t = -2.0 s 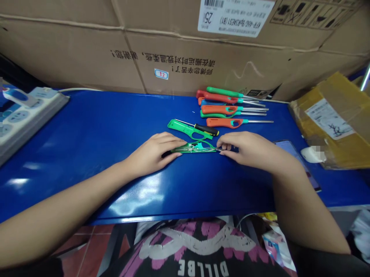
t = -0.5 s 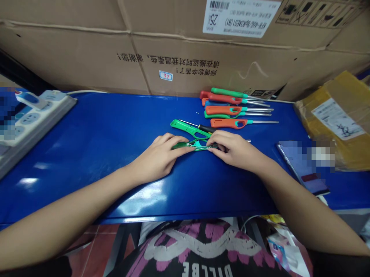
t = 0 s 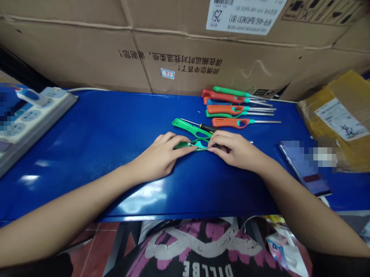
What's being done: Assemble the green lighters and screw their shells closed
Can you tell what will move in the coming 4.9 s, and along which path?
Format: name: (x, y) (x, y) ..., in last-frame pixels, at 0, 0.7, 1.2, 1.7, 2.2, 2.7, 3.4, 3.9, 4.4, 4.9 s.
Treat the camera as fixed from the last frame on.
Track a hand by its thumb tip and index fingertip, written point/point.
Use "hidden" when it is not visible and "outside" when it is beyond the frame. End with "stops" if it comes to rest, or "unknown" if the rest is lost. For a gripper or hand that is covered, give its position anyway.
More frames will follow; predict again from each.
left hand: (178, 155)/(198, 148) (177, 156)/(198, 150) (176, 156)/(197, 150) (177, 155)/(197, 149) (176, 155)/(198, 149) (176, 155)/(199, 150) (175, 152)/(178, 148) (177, 153)/(179, 152) (177, 152)/(180, 149) (179, 152)/(182, 150)
right hand: (210, 148)/(209, 151) (211, 147)/(210, 149) (213, 147)/(213, 149) (215, 145)/(215, 145) (212, 147)/(216, 148) (212, 148)/(215, 147) (220, 148)/(218, 147) (219, 147)/(219, 153) (208, 149)/(203, 146) (204, 153)/(196, 147)

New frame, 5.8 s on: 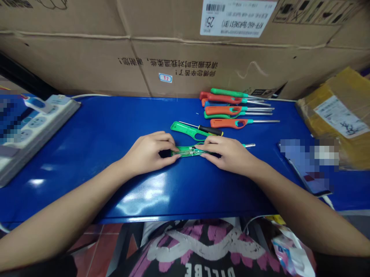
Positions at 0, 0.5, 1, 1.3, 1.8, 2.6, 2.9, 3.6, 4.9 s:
green lighter shell half: (190, 132) (190, 132) (190, 132) (190, 132) (190, 132) (190, 132) (190, 132) (190, 132) (198, 133)
left hand: (179, 156)/(179, 153) (179, 154)/(184, 150) (180, 152)/(185, 146) (182, 158)/(194, 148) (181, 157)/(195, 151) (176, 157)/(195, 152) (175, 157)/(195, 152) (174, 158)/(196, 152) (174, 156)/(176, 150)
right hand: (203, 154)/(195, 149) (202, 155)/(195, 149) (217, 143)/(211, 141) (219, 147)/(219, 149) (217, 151)/(219, 153) (210, 152)/(208, 153) (209, 152)/(209, 153) (210, 150)/(210, 152) (214, 140)/(214, 140)

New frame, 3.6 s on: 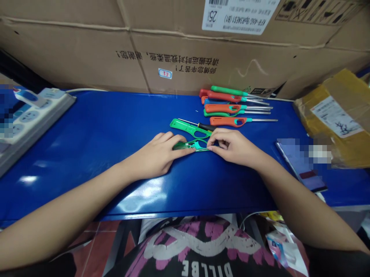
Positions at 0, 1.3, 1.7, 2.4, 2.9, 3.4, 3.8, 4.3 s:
green lighter shell half: (190, 129) (198, 130) (193, 139) (192, 145) stops
left hand: (173, 155)/(196, 149) (173, 153)/(176, 147) (180, 151)/(187, 133) (177, 154)/(183, 142) (178, 153)/(184, 143) (180, 154)/(183, 144) (180, 151)/(184, 140) (182, 152)/(186, 147)
right hand: (210, 148)/(210, 150) (214, 138)/(214, 138) (212, 130)/(214, 129) (203, 152)/(201, 142) (204, 152)/(202, 143) (203, 151)/(202, 144) (206, 147)/(203, 141) (207, 146)/(207, 146)

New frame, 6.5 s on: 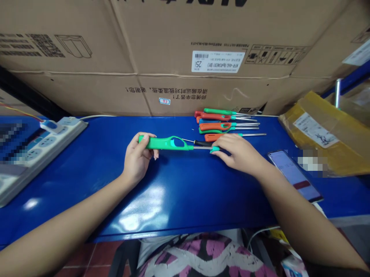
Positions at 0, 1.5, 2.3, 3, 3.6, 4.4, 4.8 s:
green lighter body with metal nozzle: (166, 144) (181, 157) (182, 162) (193, 160) (195, 165) (200, 165) (204, 169)
green lighter shell half: (165, 142) (180, 157) (181, 162) (193, 163) (195, 168) (199, 168) (204, 171)
black and yellow screwdriver: (200, 143) (200, 143) (200, 143) (200, 143) (202, 145) (215, 132) (225, 130)
small teal nozzle collar: (215, 149) (206, 159) (205, 163) (214, 155) (215, 163) (219, 159) (225, 164)
tiny silver screw: (192, 129) (192, 129) (192, 129) (192, 129) (192, 129) (192, 129) (191, 139)
left hand: (151, 134)/(154, 138) (180, 157)/(181, 157) (183, 165)/(184, 165) (180, 168)/(184, 157) (179, 170)/(182, 160) (182, 176)/(188, 164) (186, 178)/(192, 167)
right hand: (213, 152)/(213, 151) (206, 162)/(204, 161) (206, 164)/(202, 164) (215, 156)/(218, 157) (208, 150)/(210, 147) (216, 137)/(220, 129) (232, 130)/(236, 126)

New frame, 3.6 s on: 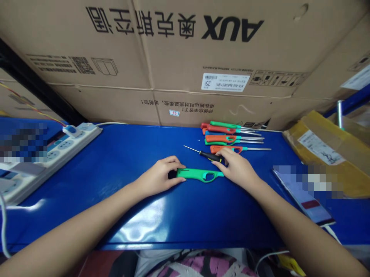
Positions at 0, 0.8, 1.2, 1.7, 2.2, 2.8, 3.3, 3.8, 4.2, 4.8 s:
green lighter body with metal nozzle: (201, 175) (206, 176) (210, 180) (212, 183) stops
green lighter shell half: (201, 178) (205, 178) (210, 182) (211, 186) stops
black and yellow screwdriver: (208, 155) (222, 144) (231, 143) (219, 146) (215, 152) (214, 154) (212, 164) (212, 166) (210, 168) (208, 167)
small teal nozzle collar: (220, 174) (225, 171) (230, 176) hidden hidden hidden hidden hidden hidden hidden
tiny silver screw: (199, 140) (199, 139) (199, 149) (188, 168) (189, 173) (188, 175) (191, 180) (189, 184) hidden hidden
left hand: (185, 179)/(188, 170) (188, 186)/(194, 174) (192, 188)/(198, 177) (193, 178)/(194, 165) (191, 177)/(193, 176) (191, 179)/(192, 178) (197, 185)/(196, 181) (197, 194)/(201, 177) stops
right hand: (213, 161)/(215, 158) (222, 149)/(226, 142) (238, 143)/(242, 140) (233, 132)/(229, 138) (229, 140)/(224, 145) (226, 144)/(225, 146) (217, 163)/(221, 153) (214, 167)/(217, 158) (212, 172)/(214, 161) (209, 171)/(211, 159)

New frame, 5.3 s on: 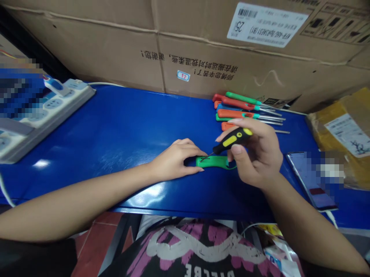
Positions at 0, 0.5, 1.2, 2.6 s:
black and yellow screwdriver: (229, 141) (235, 143) (235, 145) (234, 153)
right hand: (227, 151)/(233, 123) (232, 144)/(234, 125) (227, 147)/(229, 126) (231, 158)/(231, 139)

